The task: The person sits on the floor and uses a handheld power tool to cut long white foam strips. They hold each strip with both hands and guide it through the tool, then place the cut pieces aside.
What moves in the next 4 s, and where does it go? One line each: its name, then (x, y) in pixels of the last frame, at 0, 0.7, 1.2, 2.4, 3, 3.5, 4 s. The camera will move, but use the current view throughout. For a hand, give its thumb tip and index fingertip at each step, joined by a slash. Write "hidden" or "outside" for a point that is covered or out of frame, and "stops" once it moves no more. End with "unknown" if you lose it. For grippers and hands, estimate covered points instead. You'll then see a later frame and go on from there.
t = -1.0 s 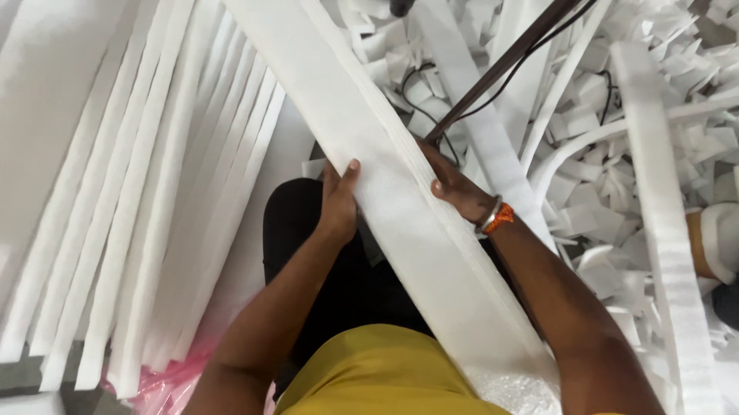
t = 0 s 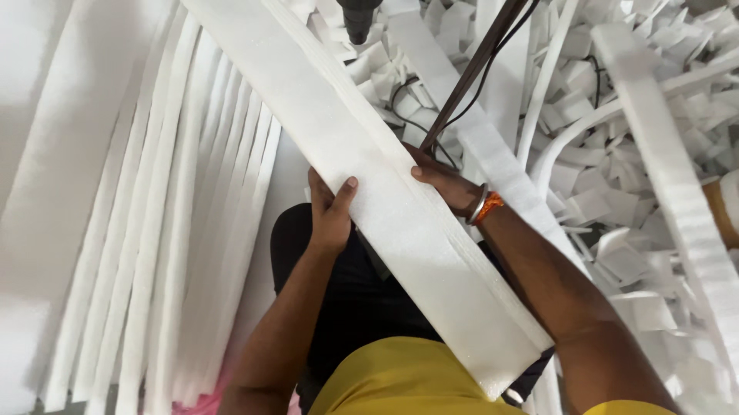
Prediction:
wide layered white foam strip: (372, 179) (365, 161) (361, 108) (370, 187) (343, 124) (341, 90) (332, 63)
left hand: (352, 175)/(331, 153) (335, 131)/(311, 112) (311, 57)/(294, 38) (375, 220)/(349, 184) (333, 139)/(320, 127) (309, 81)/(311, 78) (293, 37)/(301, 34)
right hand: (410, 173)/(392, 144) (397, 121)/(388, 108) (390, 54)/(379, 41) (425, 216)/(408, 182) (378, 159)/(374, 130) (385, 89)/(365, 82) (381, 57)/(358, 56)

